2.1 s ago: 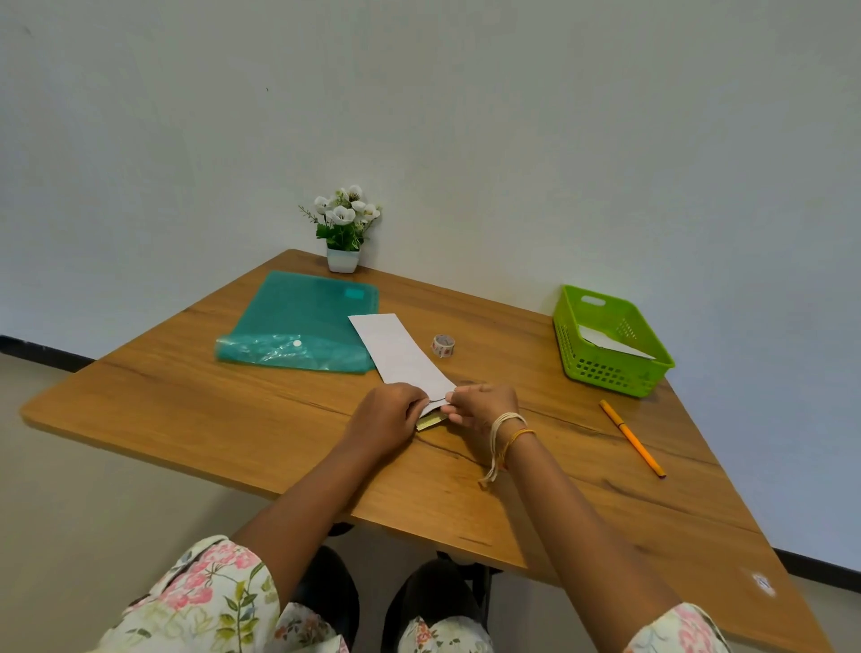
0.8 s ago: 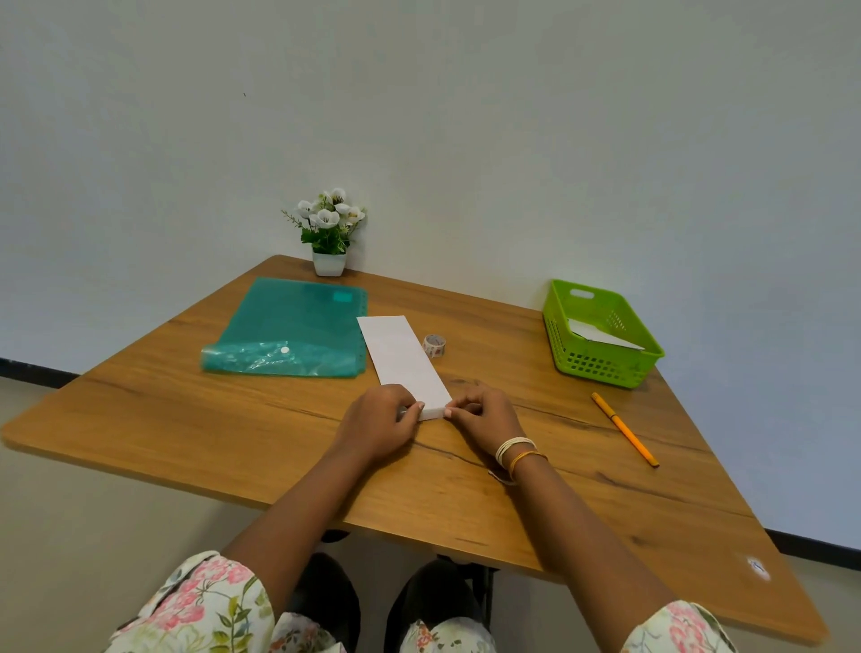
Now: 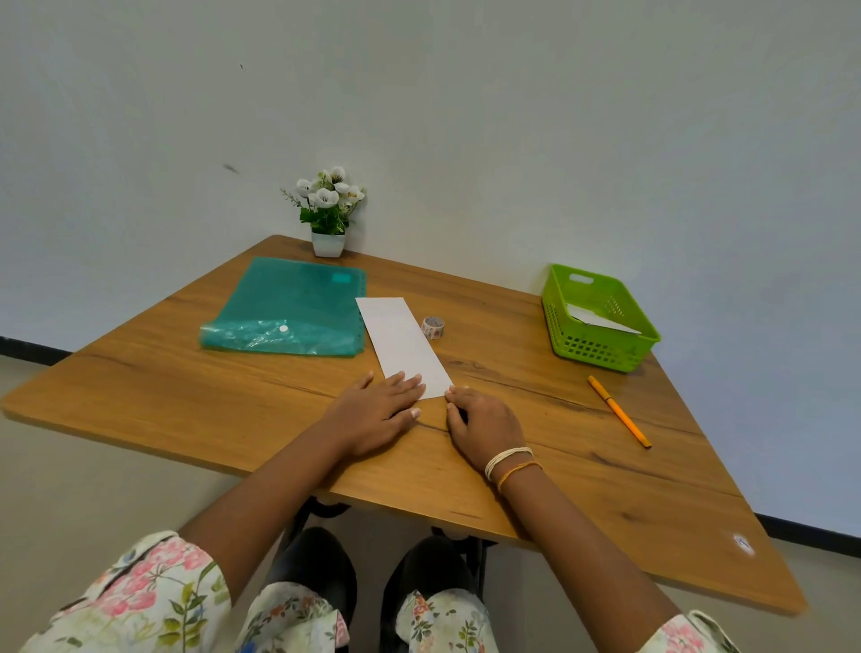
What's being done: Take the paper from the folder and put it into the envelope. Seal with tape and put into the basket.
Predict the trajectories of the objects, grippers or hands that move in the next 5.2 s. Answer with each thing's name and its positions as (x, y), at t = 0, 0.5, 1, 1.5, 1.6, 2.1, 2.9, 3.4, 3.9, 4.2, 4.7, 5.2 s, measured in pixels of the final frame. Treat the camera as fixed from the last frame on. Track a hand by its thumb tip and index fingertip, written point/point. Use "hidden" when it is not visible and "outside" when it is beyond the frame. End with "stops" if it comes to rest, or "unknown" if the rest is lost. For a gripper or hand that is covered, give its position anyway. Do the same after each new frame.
white envelope: (401, 345) (400, 343) (394, 342) (386, 333) (383, 329) (412, 317) (466, 375) (466, 371) (458, 366) stops
small patterned tape roll: (433, 327) (433, 327) (433, 327) (433, 327) (433, 327) (433, 327) (433, 327) (458, 318) (485, 322) (502, 342) (508, 359) (514, 364)
left hand: (417, 409)/(426, 378) (422, 410)/(425, 379) (409, 395)/(405, 366) (410, 390)/(400, 352) (390, 380)/(392, 341) (346, 341)/(354, 333) (393, 346)/(381, 337) (438, 330)/(442, 317) (471, 333)/(468, 340) (487, 333)/(494, 359) (484, 340)/(493, 381) (491, 368)/(509, 363)
right hand: (449, 400)/(444, 384) (439, 382)/(450, 386) (431, 383)/(432, 383) (403, 374)/(410, 376) (394, 364)/(399, 372) (429, 352)/(425, 362) (543, 388)/(548, 380) (533, 385)/(541, 380) (531, 385)/(540, 380) (527, 381)/(534, 372) (494, 377)/(500, 356) (498, 373)/(507, 352)

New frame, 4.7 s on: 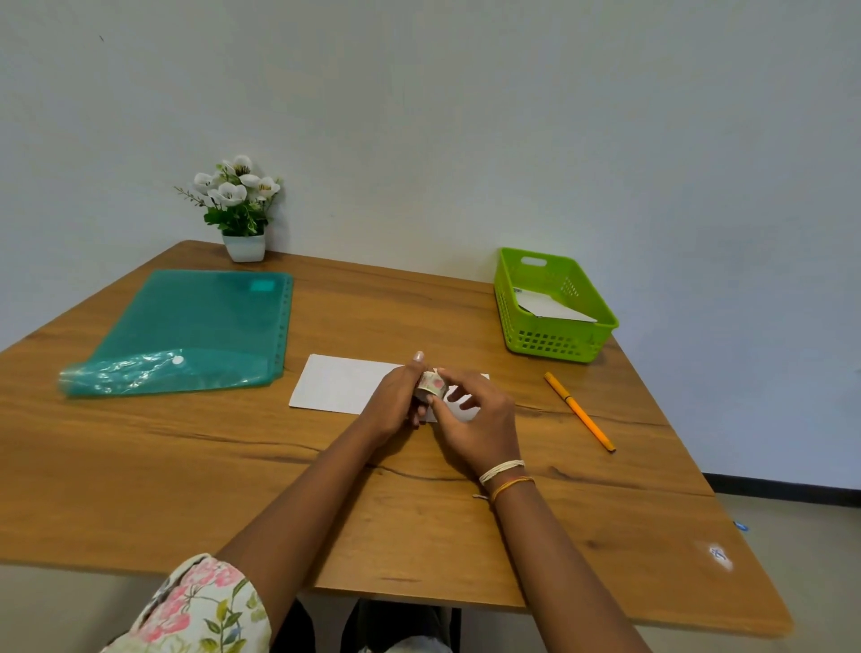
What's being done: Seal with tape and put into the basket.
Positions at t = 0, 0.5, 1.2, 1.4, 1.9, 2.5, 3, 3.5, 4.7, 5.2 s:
small patterned tape roll: (432, 386) (444, 387) (439, 393) (438, 390) (436, 347) (436, 339) stops
piece of patterned tape: hidden hidden hidden (455, 393) (475, 375) (494, 361) (481, 371) (481, 383) stops
left hand: (420, 351)/(437, 395) (432, 381)/(452, 373) (428, 385)/(448, 381) (430, 381)/(444, 383) (425, 336)/(421, 345) (484, 347)/(482, 348) (472, 370)/(475, 374) (469, 376)/(470, 376) (465, 372)/(469, 352) (477, 382)/(477, 369)
right hand: (432, 395)/(437, 369) (438, 389)/(446, 362) (450, 391)/(451, 391) (465, 382)/(462, 384) (482, 372)/(488, 357) (499, 365)/(504, 360) (481, 380)/(480, 386) (482, 380)/(486, 386) (478, 375)/(481, 378) (480, 378)/(480, 379)

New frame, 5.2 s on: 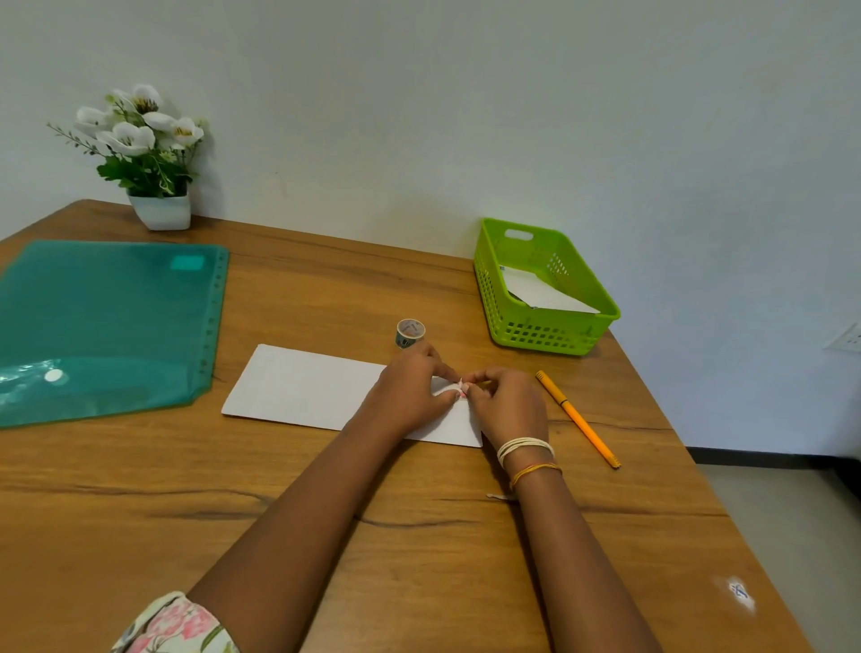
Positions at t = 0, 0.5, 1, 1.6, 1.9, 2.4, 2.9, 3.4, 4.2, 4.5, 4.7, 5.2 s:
white envelope: (354, 394) (354, 394) (352, 394) (377, 475) (401, 476) (470, 399) (518, 313) (564, 273) (548, 291) stops
piece of patterned tape: (461, 390) (464, 388) (462, 390) (438, 385) (410, 366) (431, 320) (498, 225) hidden hidden hidden hidden hidden
orange pen: (577, 419) (577, 419) (577, 419) (577, 419) (577, 419) (577, 419) (577, 419) (577, 419) (577, 419) (571, 408) (555, 401) (470, 355)
left hand: (462, 386)/(461, 369) (457, 380)/(462, 368) (458, 404)/(449, 362) (429, 413)/(391, 408) (413, 400)/(384, 404) (434, 356)/(416, 421) (489, 382)/(484, 380) (546, 298)/(545, 295) (490, 318)/(494, 310) (443, 355)/(457, 350) (403, 374)/(418, 361) (412, 355)/(394, 326)
right hand: (464, 380)/(463, 380) (473, 382)/(468, 378) (470, 403)/(466, 377) (470, 393)/(474, 376) (490, 398)/(514, 384) (502, 381)/(497, 366) (546, 346)/(549, 342) (588, 308)/(599, 299) (606, 311)/(597, 310) (557, 409)/(595, 395) (559, 413)/(557, 405) (477, 366)/(473, 361)

